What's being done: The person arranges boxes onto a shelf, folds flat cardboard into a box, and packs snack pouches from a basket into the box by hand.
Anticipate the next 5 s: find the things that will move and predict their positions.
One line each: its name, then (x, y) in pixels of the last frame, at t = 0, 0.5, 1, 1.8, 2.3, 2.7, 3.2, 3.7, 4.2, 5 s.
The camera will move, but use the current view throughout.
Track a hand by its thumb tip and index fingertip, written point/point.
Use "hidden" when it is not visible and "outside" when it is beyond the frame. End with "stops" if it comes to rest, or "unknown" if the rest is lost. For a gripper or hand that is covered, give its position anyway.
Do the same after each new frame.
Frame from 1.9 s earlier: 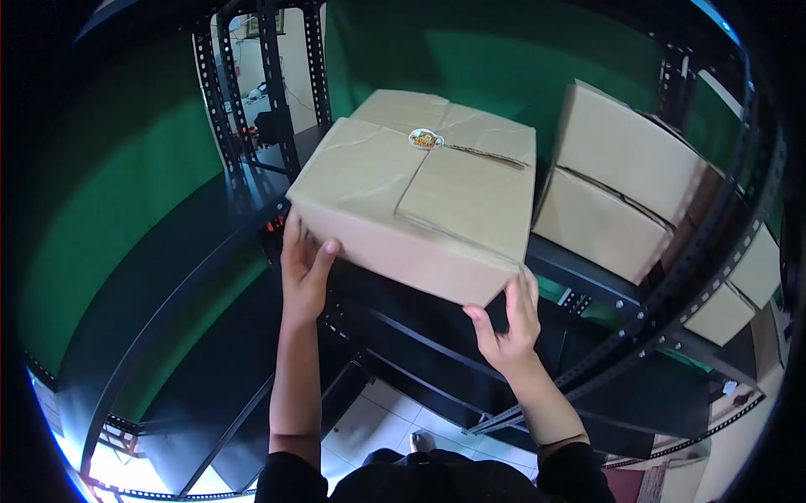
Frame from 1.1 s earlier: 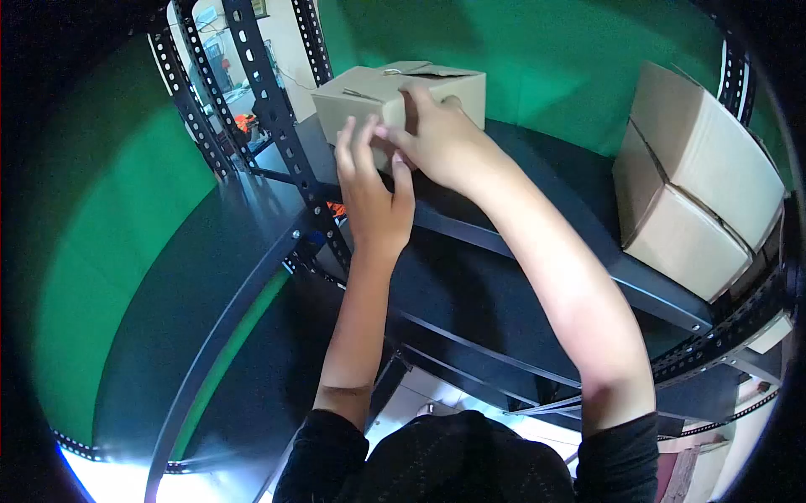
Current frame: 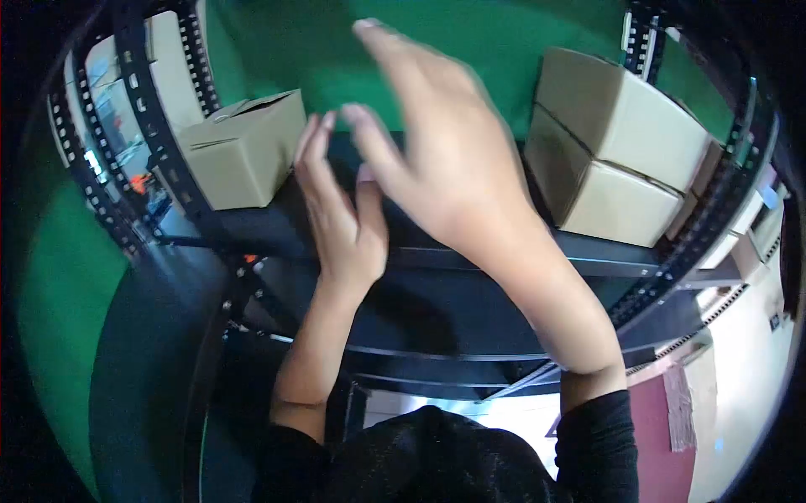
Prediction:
small closed cardboard box: (617, 116) (627, 123) (618, 113) (640, 136) stops
left hand: (369, 165)/(331, 122) (619, 185)/(575, 96) (583, 188)/(554, 112) (598, 216)/(584, 137) (582, 392)/(597, 362) (624, 461)/(639, 445) outside unknown
right hand: (372, 113)/(383, 32) (688, 177)/(700, 165) (663, 172)/(674, 175) (657, 202)/(693, 188) (624, 398)/(651, 385) outside unknown

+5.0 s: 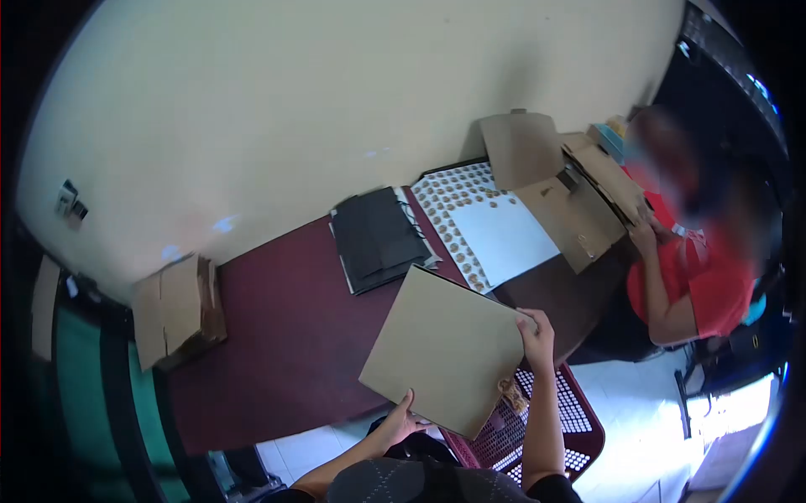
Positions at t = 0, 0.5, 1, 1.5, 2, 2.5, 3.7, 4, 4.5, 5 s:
wide flat square cardboard box: (443, 350) (289, 343) (53, 384) hidden hidden hidden hidden hidden hidden hidden
left hand: (404, 389)/(419, 390) (284, 449)/(292, 412) unknown
right hand: (521, 322)/(523, 314) (471, 354)/(474, 319) (113, 423)/(79, 368) (72, 368)/(44, 334) unknown

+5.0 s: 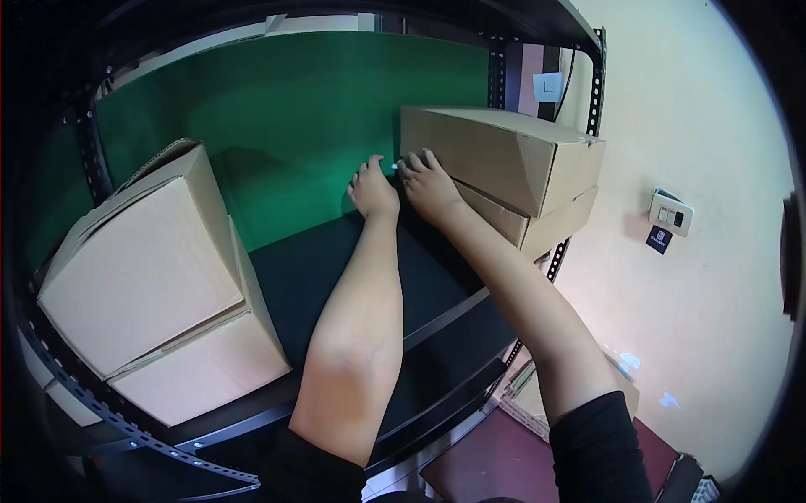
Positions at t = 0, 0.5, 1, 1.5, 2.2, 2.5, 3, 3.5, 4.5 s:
small round sticker: (395, 166) (490, 208) (694, 429) hidden hidden hidden hidden hidden hidden
foldable brown cardboard carton: (529, 392) (529, 392) (529, 392) (529, 392) (529, 392) (529, 392) (521, 363) (533, 380) (591, 497)
left hand: (385, 181)/(380, 159) (390, 94)/(385, 79) (642, 449)/(651, 441) unknown
right hand: (410, 188)/(410, 172) (499, 204)/(504, 186) (690, 432)/(689, 431) unknown

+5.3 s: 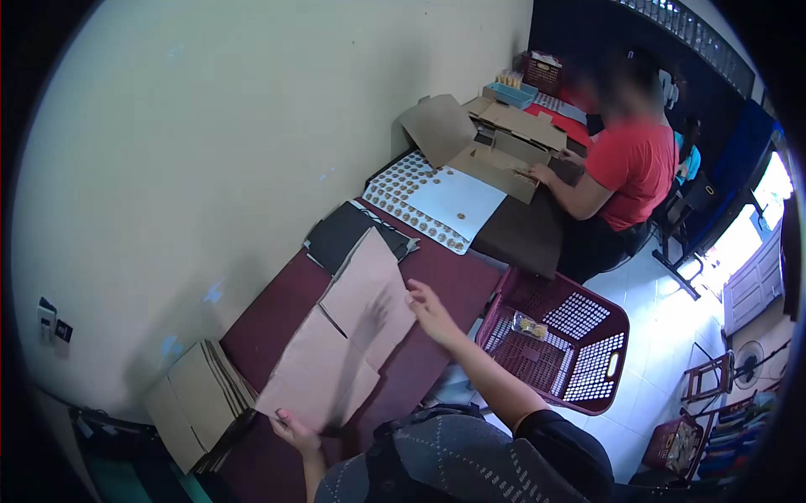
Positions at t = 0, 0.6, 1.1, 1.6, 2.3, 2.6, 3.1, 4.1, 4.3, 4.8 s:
foldable brown cardboard carton: (338, 337) (361, 339) (344, 348) (337, 358) (326, 360) (333, 340) (354, 326) (341, 379) (334, 378) (323, 371)
left hand: (278, 412)/(276, 396) (338, 439)/(338, 404) (346, 376)/(320, 353) (314, 379)/(306, 359) (276, 393)/(266, 382) (326, 394)/(311, 374) (352, 390)/(350, 370) (258, 396)/(248, 381) (266, 396)/(258, 385) (276, 405)/(256, 401)
right hand: (407, 302)/(410, 282) (360, 324)/(371, 294) (340, 353)/(338, 335) (359, 362)/(349, 339) (371, 336)/(357, 322) (360, 365)/(353, 355) (364, 365)/(363, 355) (377, 408)/(385, 397) (361, 400)/(348, 382) (363, 348)/(348, 322)

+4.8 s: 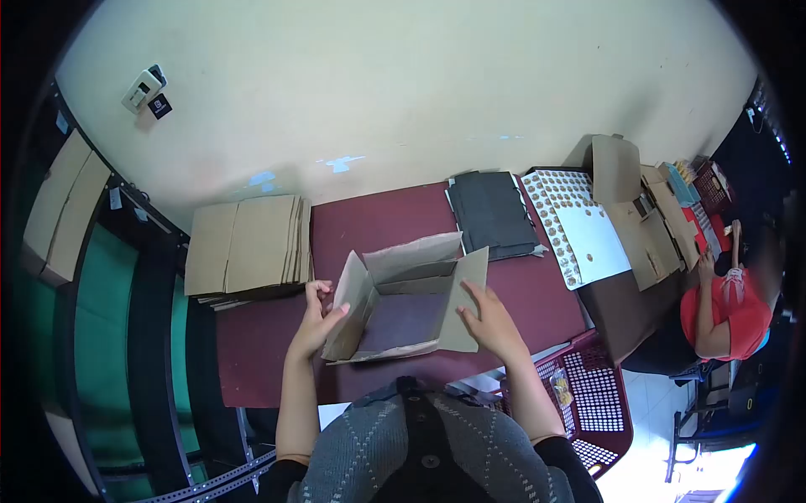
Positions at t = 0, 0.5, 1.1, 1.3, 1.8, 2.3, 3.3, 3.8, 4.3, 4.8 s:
foldable brown cardboard carton: (403, 302) (409, 312) (413, 315) (416, 316) (416, 311) (415, 305) (416, 305) (417, 304) (415, 307) (422, 306)
left hand: (345, 305)/(327, 287) (374, 305)/(345, 271) (379, 325)/(354, 287) (400, 351)/(399, 315) (367, 381)/(383, 342) (382, 338)/(370, 304) (406, 307)/(433, 268) (426, 299)/(435, 269) (421, 287)/(429, 258) (424, 283)/(432, 262)
right hand: (465, 311)/(468, 279) (465, 323)/(451, 306) (434, 243)/(438, 251) (442, 226)/(443, 245) (484, 276)/(479, 250) (449, 311)/(449, 282) (488, 295)/(502, 265) (465, 284)/(469, 257) (471, 286)/(471, 249) (451, 325)/(441, 286)

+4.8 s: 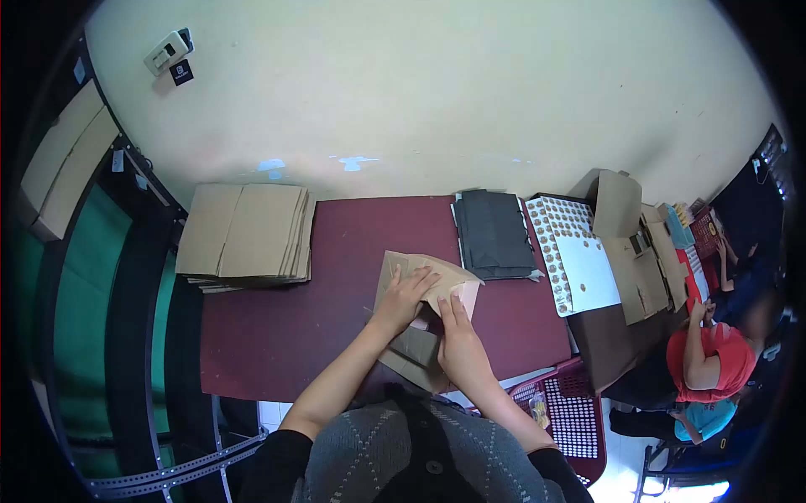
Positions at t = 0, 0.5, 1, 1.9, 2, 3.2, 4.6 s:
foldable brown cardboard carton: (423, 317) (425, 312) (393, 299) (430, 298) (432, 294) (420, 293) (410, 300)
left hand: (426, 294)/(437, 274) (414, 272)/(425, 252) (386, 268)/(389, 252) (436, 275)/(437, 264) (440, 272)/(441, 263) (437, 271)/(438, 258) (384, 287)/(365, 252)
right hand: (451, 338)/(447, 299) (503, 294)/(496, 273) (444, 353)/(458, 322) (450, 315)/(455, 297) (431, 324)/(431, 309) (467, 283)/(459, 258) (430, 314)/(455, 276)

